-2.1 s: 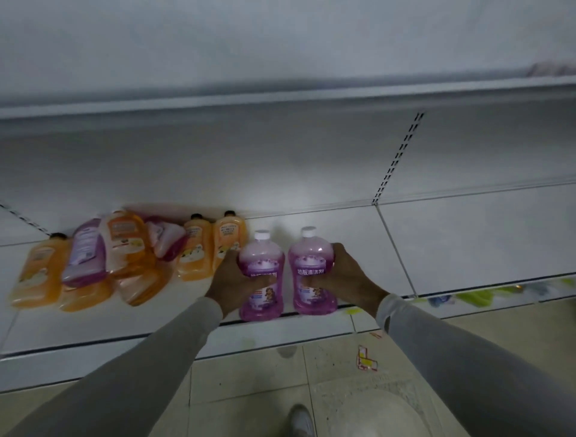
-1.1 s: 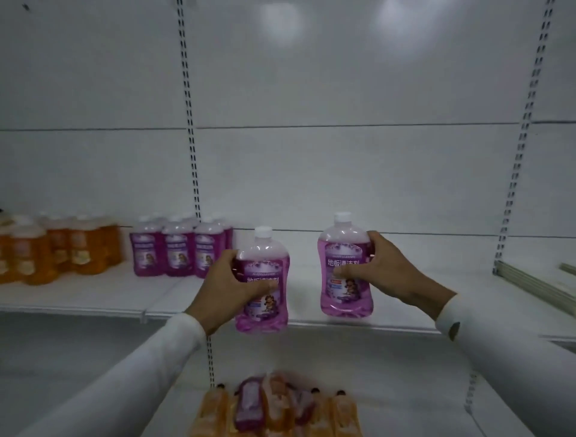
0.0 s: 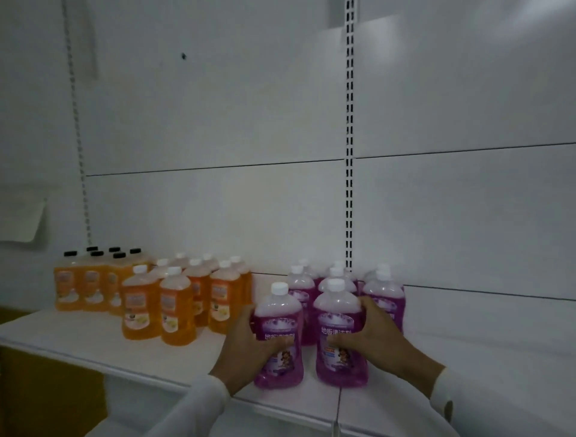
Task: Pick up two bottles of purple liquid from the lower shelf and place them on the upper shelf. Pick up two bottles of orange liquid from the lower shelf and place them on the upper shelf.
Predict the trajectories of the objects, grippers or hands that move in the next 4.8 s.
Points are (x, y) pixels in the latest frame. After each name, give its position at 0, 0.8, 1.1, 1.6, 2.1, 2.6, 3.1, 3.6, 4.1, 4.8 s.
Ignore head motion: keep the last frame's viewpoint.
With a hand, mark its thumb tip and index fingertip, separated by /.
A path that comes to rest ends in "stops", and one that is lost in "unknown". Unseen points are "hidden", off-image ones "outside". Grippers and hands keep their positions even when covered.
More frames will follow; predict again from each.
purple bottle with white cap: (278, 338) (286, 319) stops
purple bottle with white cap: (339, 335) (337, 321) stops
left hand: (294, 340)/(272, 307) (295, 334)/(286, 308) (279, 369)/(270, 342) outside outside outside outside outside outside outside
right hand: (328, 343)/(342, 308) (324, 334)/(342, 305) (335, 360)/(351, 333) outside/(573, 431) outside outside outside outside outside outside

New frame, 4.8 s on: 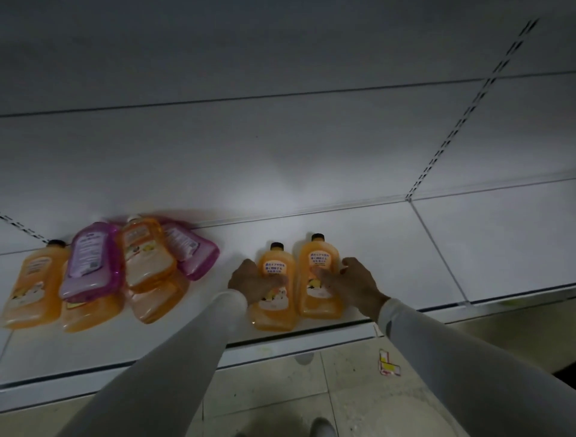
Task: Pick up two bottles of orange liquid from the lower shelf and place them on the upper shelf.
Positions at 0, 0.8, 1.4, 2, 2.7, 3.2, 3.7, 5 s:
orange bottle with black cap: (275, 288) (245, 311) hidden hidden hidden hidden hidden hidden
orange bottle with black cap: (319, 278) (323, 293) hidden hidden hidden hidden hidden hidden
left hand: (291, 277)/(266, 274) (266, 329)/(234, 275) unknown
right hand: (309, 266)/(330, 269) (306, 305)/(333, 257) unknown

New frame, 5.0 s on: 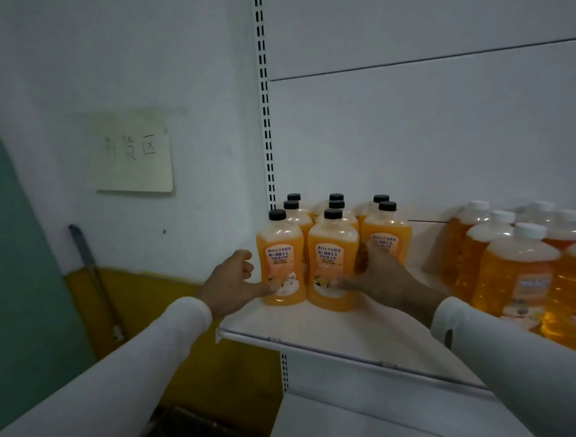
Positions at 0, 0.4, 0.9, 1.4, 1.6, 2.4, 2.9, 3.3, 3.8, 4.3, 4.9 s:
left hand: (280, 287)/(252, 252) (343, 345)/(331, 304) outside unknown
right hand: (329, 282)/(346, 242) (379, 300)/(396, 273) outside unknown

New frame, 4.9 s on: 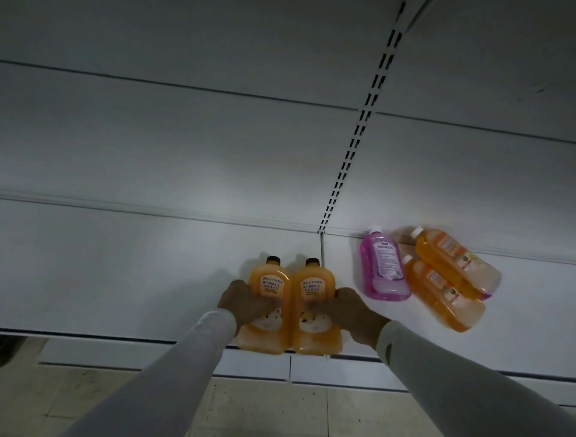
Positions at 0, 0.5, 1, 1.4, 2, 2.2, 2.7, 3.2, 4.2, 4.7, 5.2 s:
orange bottle with black cap: (267, 306) (258, 340) hidden hidden hidden hidden hidden hidden hidden hidden hidden
orange bottle with black cap: (315, 306) (336, 310) hidden hidden hidden hidden hidden hidden hidden hidden hidden
left hand: (288, 300)/(269, 297) (278, 348)/(242, 310) unknown
right hand: (302, 305)/(311, 297) (321, 343)/(334, 284) unknown

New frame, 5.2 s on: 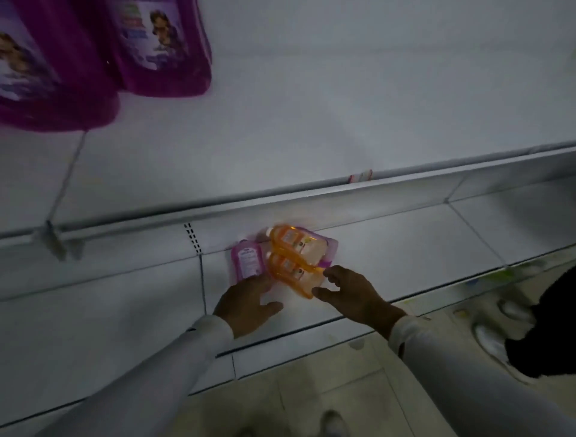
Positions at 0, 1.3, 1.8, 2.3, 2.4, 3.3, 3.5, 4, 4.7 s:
orange bottle with white cap: (293, 273) (284, 291) (262, 310) (265, 310) (266, 312) outside hidden hidden hidden
orange bottle with white cap: (298, 244) (303, 266) (309, 287) (309, 287) (308, 288) (284, 271) hidden hidden outside
left hand: (284, 302)/(276, 279) (287, 303)/(281, 311) (270, 303)/(260, 309) (275, 302)/(266, 303) (279, 308)/(265, 304) outside unknown
right hand: (312, 289)/(322, 274) (309, 284)/(308, 275) (303, 289)/(310, 287) (300, 290)/(300, 281) (302, 295)/(302, 280) (237, 411)/(292, 178) unknown

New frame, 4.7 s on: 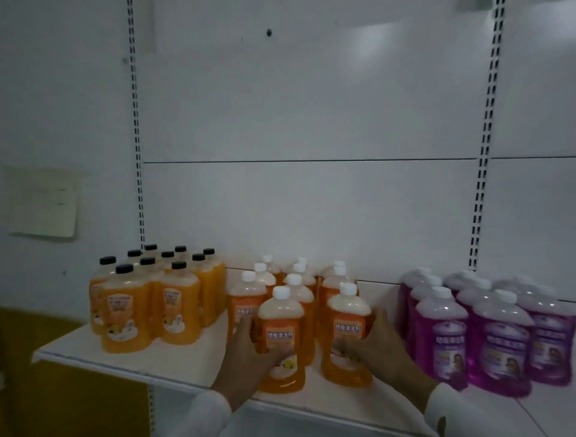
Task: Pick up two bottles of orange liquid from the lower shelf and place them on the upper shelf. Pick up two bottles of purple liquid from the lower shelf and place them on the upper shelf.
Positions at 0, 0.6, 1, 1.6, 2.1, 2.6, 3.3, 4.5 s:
orange bottle with white cap: (347, 335) (342, 327) (338, 324) (338, 324) (338, 324) hidden hidden hidden
left hand: (297, 343)/(269, 308) (294, 342)/(272, 310) (294, 389)/(275, 356) outside outside outside outside outside
right hand: (332, 342)/(356, 309) (326, 337)/(352, 304) (350, 365)/(369, 327) outside outside outside outside outside

